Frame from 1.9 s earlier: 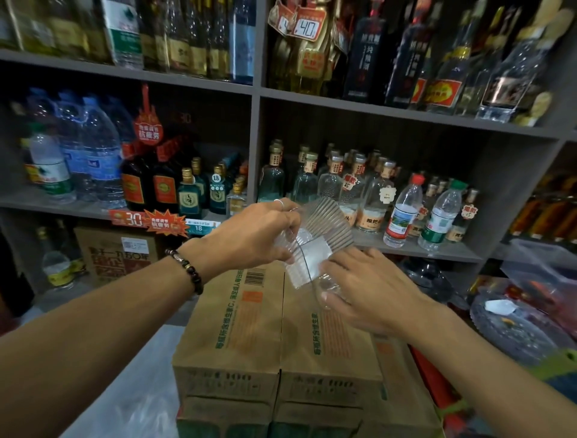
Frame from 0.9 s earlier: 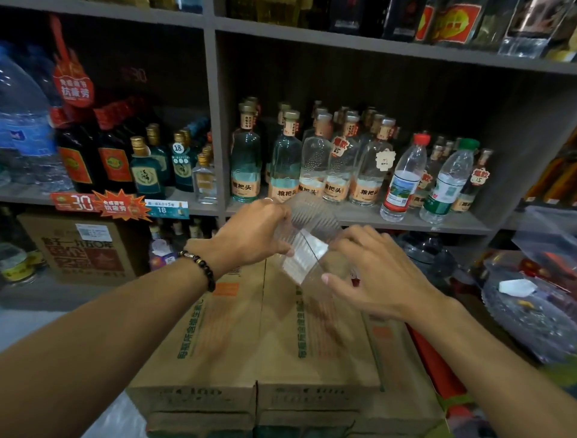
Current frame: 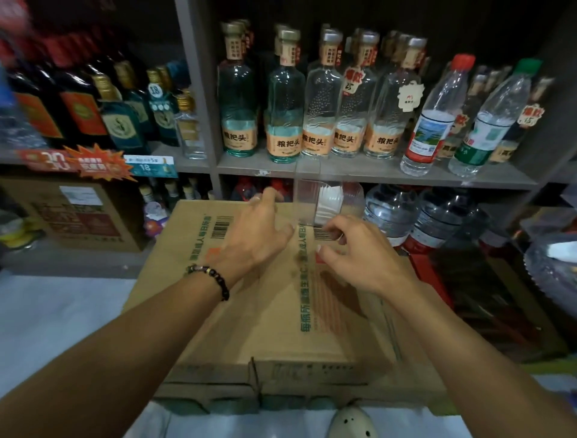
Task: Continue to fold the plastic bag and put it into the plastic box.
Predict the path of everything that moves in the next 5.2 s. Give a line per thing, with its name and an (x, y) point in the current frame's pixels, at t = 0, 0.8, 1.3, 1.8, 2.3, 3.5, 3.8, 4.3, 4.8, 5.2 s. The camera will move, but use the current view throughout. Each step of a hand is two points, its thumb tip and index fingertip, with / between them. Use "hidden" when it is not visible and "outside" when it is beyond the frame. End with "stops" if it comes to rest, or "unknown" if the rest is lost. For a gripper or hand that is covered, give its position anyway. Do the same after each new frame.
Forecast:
thin translucent plastic bag: hidden hidden outside outside outside (193, 323) (228, 287) (234, 285) (238, 293) (233, 301)
left hand: (295, 225)/(282, 202) outside outside outside outside (142, 263)/(142, 278) (166, 255)/(160, 257) (194, 310)/(202, 282) (191, 348)/(199, 313) (203, 369)/(204, 317)
right hand: (317, 244)/(320, 228) outside outside outside outside (246, 269)/(250, 275) (277, 231)/(283, 220) (283, 284)/(278, 264) (315, 292)/(323, 271) (208, 351)/(212, 303)

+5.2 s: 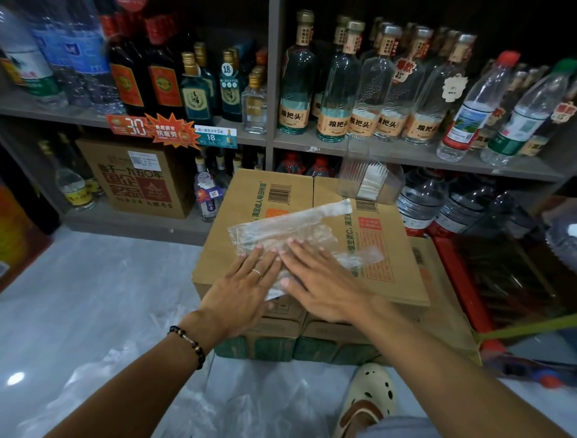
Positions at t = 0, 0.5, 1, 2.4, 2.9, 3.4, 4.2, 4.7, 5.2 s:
thin translucent plastic bag: (298, 246) (290, 243) (286, 247) (287, 249) (288, 246) (290, 248) (295, 240) (279, 250) (283, 247)
left hand: (272, 297)/(270, 259) (282, 276)/(283, 255) (248, 307)/(251, 255) (252, 255)/(250, 234) (257, 256)/(249, 229) (256, 258)/(249, 231) (253, 246)/(254, 253) (235, 244)/(233, 234) (245, 269)/(240, 253)
right hand: (283, 278)/(282, 245) (312, 283)/(310, 240) (309, 265)/(304, 270) (279, 225)/(288, 230) (279, 252)/(278, 226) (307, 266)/(304, 249) (318, 245)/(318, 246) (312, 240)/(312, 251) (321, 221)/(321, 224)

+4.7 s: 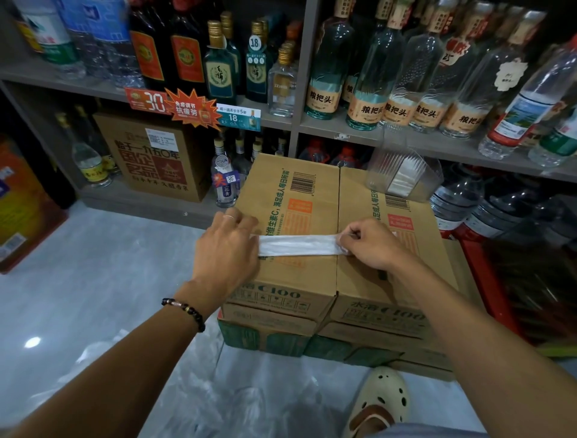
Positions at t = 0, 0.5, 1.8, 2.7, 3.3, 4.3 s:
thin translucent plastic bag: (302, 245) (306, 242) (296, 232) (314, 244) (287, 257) (294, 259)
left hand: (255, 236)/(254, 224) (265, 263)/(259, 245) (265, 280)/(261, 273) (286, 303)/(291, 252) (262, 277)/(243, 232) (294, 277)/(275, 237)
right hand: (338, 236)/(337, 248) (349, 216)/(349, 220) (300, 270)/(295, 243) (319, 229)/(319, 241) (296, 247)/(295, 260) (304, 289)/(312, 245)

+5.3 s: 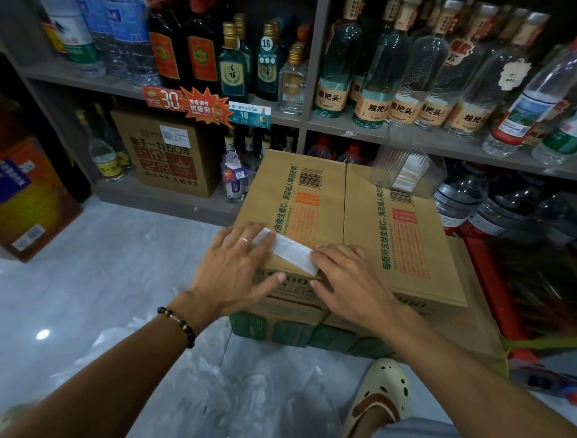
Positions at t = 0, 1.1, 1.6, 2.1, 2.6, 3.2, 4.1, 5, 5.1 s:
clear ribbed plastic box: (408, 170) (408, 170) (408, 170) (408, 170) (408, 170) (408, 170) (417, 164) (422, 147) (427, 139)
thin translucent plastic bag: (288, 250) (284, 245) (274, 247) (276, 244) (267, 250) (243, 258) (443, 191) (429, 155) (424, 149)
left hand: (284, 271)/(267, 238) (258, 273)/(251, 255) (263, 279)/(256, 255) (273, 277)/(270, 248) (243, 290)/(243, 268) (223, 254)/(224, 266) (405, 177)/(411, 140) (385, 151)/(386, 138) (392, 146)/(389, 131)
right hand: (313, 287)/(314, 261) (285, 227)/(280, 229) (278, 244)/(274, 224) (268, 275)/(274, 227) (270, 276)/(274, 227) (249, 265)/(258, 228) (468, 186)/(461, 187) (469, 138)/(466, 146) (467, 127)/(464, 140)

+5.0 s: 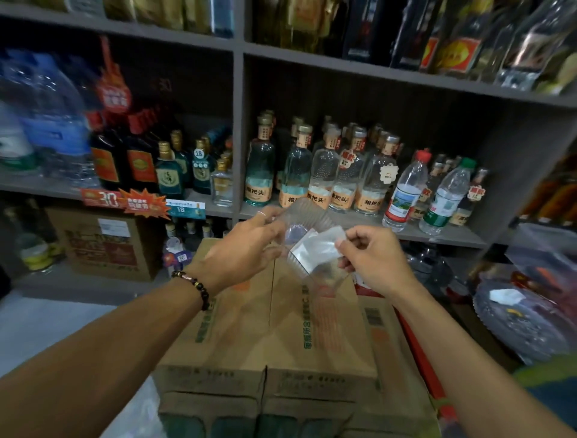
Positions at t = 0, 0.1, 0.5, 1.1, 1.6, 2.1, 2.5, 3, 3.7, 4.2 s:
clear ribbed plastic box: (314, 244) (312, 241) (308, 241) (312, 255) (320, 258) (322, 248) stops
thin translucent plastic bag: (325, 246) (317, 243) (312, 247) (298, 277) (312, 268) (318, 251) stops
left hand: (283, 251)/(279, 244) (283, 250)/(275, 243) (280, 246)/(271, 237) (289, 261)/(287, 247) (301, 257)/(297, 246) (310, 242)/(302, 237) (294, 245)/(289, 237) (177, 418)/(170, 409) outside outside
right hand: (339, 240)/(336, 248) (332, 236)/(330, 246) (323, 240)/(324, 230) (297, 314)/(309, 298) (319, 294)/(327, 276) (317, 271)/(324, 258) (299, 276)/(306, 266) (207, 358)/(213, 349) outside outside

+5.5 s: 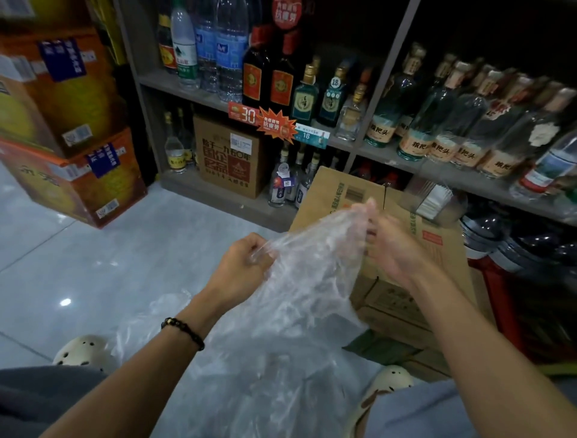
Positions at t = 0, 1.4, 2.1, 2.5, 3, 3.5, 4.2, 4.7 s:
thin translucent plastic bag: (311, 280) (272, 259) (311, 246) (313, 245) (313, 235) (348, 250) (354, 204) (358, 210)
left hand: (275, 248)/(267, 259) (271, 170)/(269, 190) (262, 190)/(249, 196) (301, 211)/(289, 211) (289, 167)/(285, 186) (357, 182)/(343, 172) (349, 139)/(354, 144) (314, 160)/(319, 156)
right hand: (356, 204)/(343, 210) (339, 218)/(353, 205) (349, 194)/(337, 194) (394, 168)/(369, 175) (370, 198)/(377, 184) (375, 184)/(383, 167) (399, 241)/(413, 189) (455, 193)/(457, 192)

